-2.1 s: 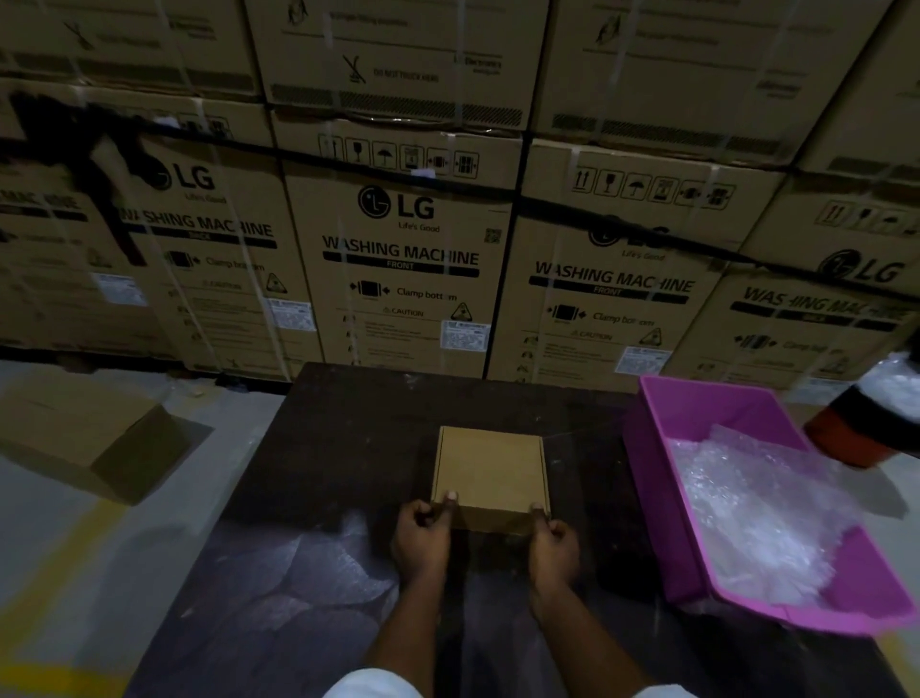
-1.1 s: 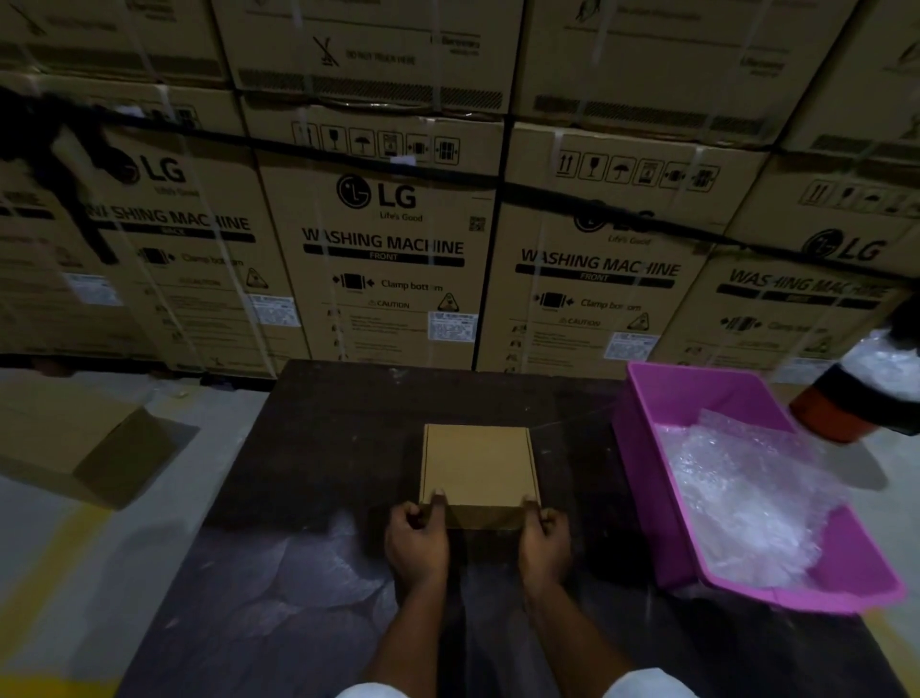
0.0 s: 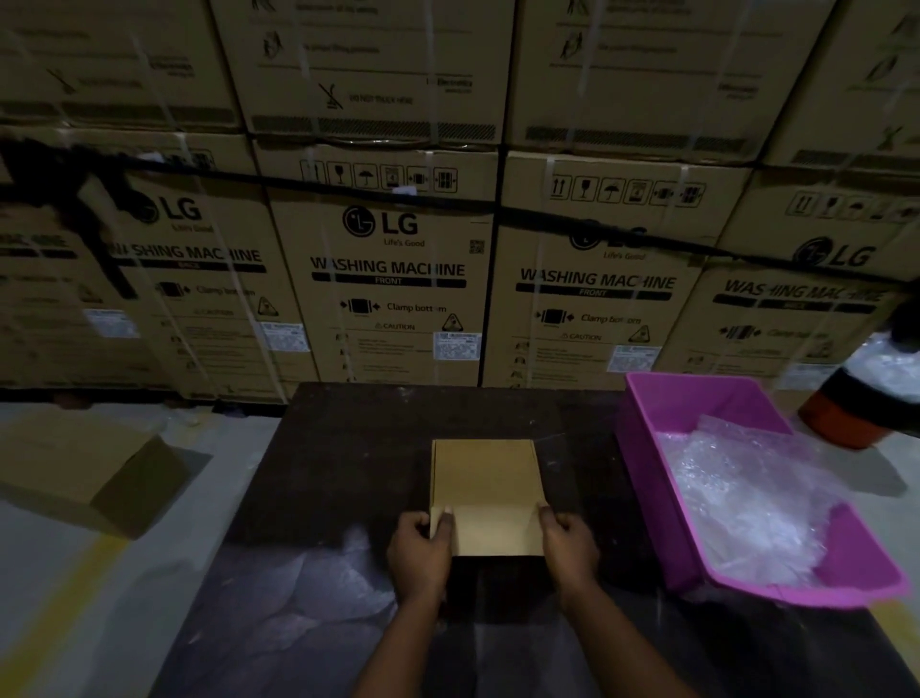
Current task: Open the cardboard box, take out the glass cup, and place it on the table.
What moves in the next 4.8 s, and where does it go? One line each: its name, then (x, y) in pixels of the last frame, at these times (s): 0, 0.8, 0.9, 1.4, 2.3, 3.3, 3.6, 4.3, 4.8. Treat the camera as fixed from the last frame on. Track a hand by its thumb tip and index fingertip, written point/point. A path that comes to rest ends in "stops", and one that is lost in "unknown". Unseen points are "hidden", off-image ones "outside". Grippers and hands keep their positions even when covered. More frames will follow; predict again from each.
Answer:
small brown cardboard box: (487, 501) (488, 470) (488, 469) (487, 467) (485, 467) (487, 471) (484, 462) stops
left hand: (445, 511)/(431, 524) (441, 430)/(429, 396) (441, 431)/(433, 395) (463, 441)/(447, 405) (464, 473)/(441, 416) (470, 487)/(458, 425) (468, 483)/(466, 435) (474, 451)/(464, 449) (469, 463)/(458, 441)
right hand: (543, 505)/(542, 523) (541, 398)/(546, 385) (536, 399)/(547, 380) (512, 434)/(528, 392) (506, 440)/(544, 390) (516, 451)/(525, 401) (506, 455)/(518, 402) (498, 456)/(512, 449) (500, 455)/(507, 450)

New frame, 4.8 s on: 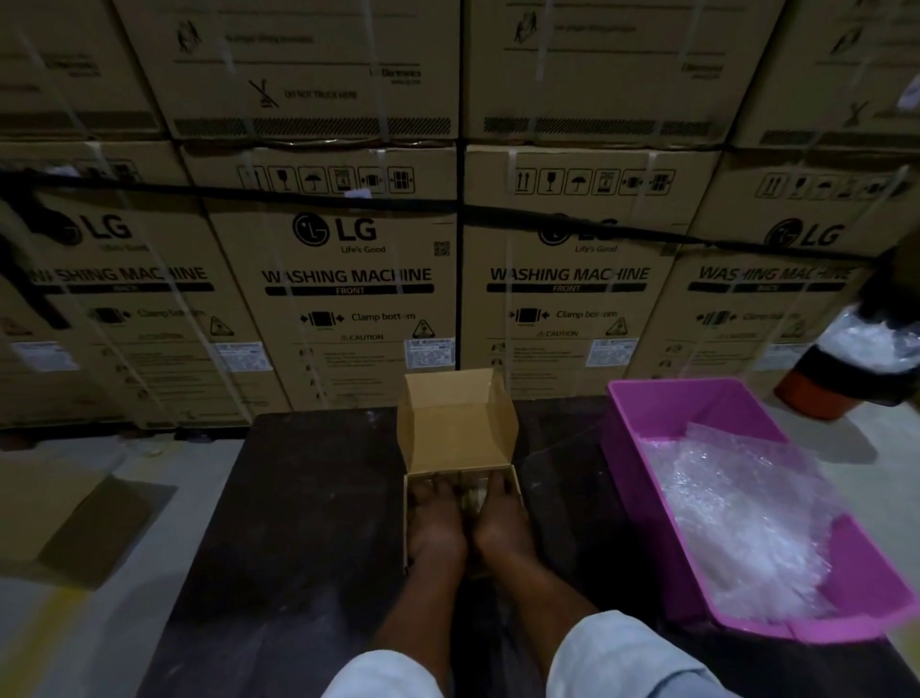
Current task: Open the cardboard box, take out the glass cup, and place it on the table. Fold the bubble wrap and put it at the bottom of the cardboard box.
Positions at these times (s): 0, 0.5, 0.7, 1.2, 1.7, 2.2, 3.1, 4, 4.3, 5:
clear glass cup: hidden hidden hidden (447, 496) (431, 494) (527, 650) outside outside stops
clear glass cup: hidden hidden hidden (482, 495) (480, 493) (607, 626) outside outside outside outside

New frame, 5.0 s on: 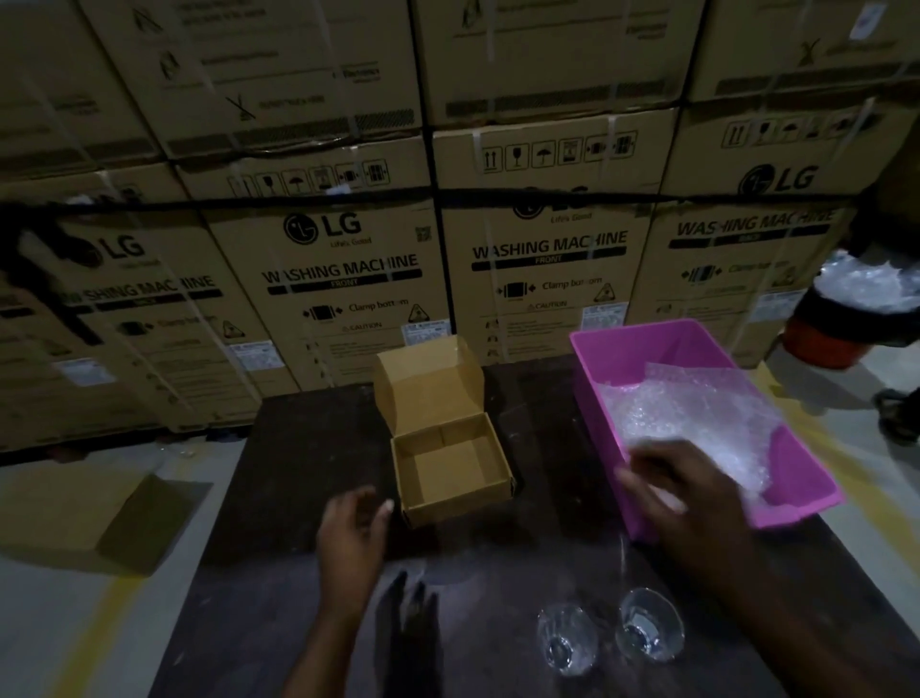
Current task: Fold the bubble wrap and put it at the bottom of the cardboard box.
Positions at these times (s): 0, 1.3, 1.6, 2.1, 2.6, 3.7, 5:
small brown cardboard box: (444, 440) (441, 473) (442, 468) (438, 462) (467, 440) stops
bubble wrap sheet: (700, 425) (700, 425) (700, 425) (700, 425) (700, 425) (694, 408) (694, 275)
left hand: (388, 515)/(380, 500) (392, 518)/(398, 501) (399, 510)/(400, 497) (404, 484)/(403, 473) (530, 410)/(532, 403) (677, 358)/(671, 359) (637, 232)/(639, 243)
right hand: (620, 484)/(627, 461) (498, 493)/(499, 494) (503, 488)/(502, 488) (510, 451)/(515, 445) (728, 371)/(723, 365) (748, 347)/(748, 336) (758, 259)/(749, 253)

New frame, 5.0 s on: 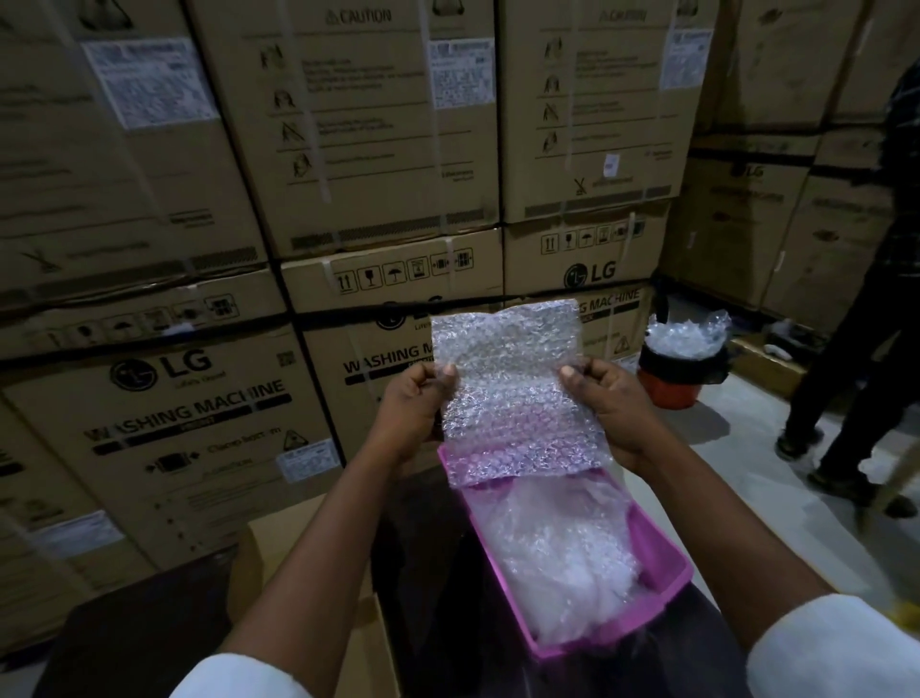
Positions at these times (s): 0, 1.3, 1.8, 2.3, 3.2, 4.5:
bubble wrap sheet: (517, 391) (439, 413) (524, 483) (525, 450) (508, 432) (425, 349)
left hand: (454, 368)/(458, 376) (404, 382)/(405, 385) (454, 511)/(439, 422) (450, 372)/(460, 371) (344, 347)/(377, 378) (378, 371)/(377, 324)
right hand: (560, 375)/(554, 368) (529, 486)/(505, 347) (568, 328)/(568, 328) (619, 340)/(547, 342) (593, 348)/(577, 332) (506, 290)/(491, 273)

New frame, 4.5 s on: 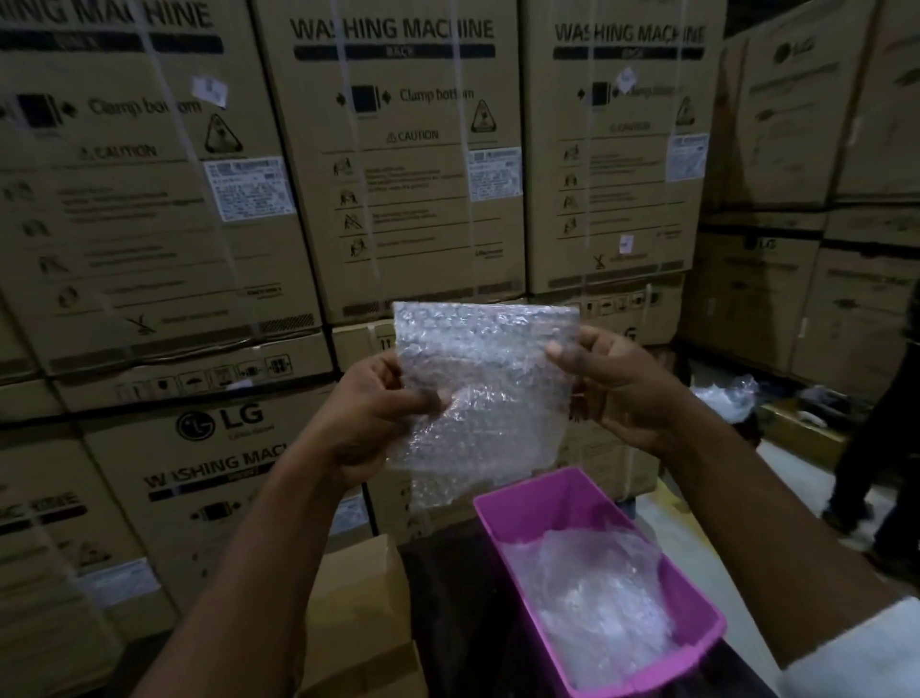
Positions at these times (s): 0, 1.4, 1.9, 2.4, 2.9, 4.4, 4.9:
bubble wrap sheet: (482, 396) (502, 406) (483, 401) (472, 404) (438, 413) outside outside
left hand: (450, 410)/(447, 376) (431, 382)/(431, 373) (423, 396)/(415, 373) (409, 411)/(414, 367) (377, 447)/(389, 432) outside outside
right hand: (546, 351)/(531, 338) (553, 381)/(545, 361) (585, 383)/(529, 325) (529, 395)/(515, 338) (498, 407)/(485, 404) outside outside/(390, 695)

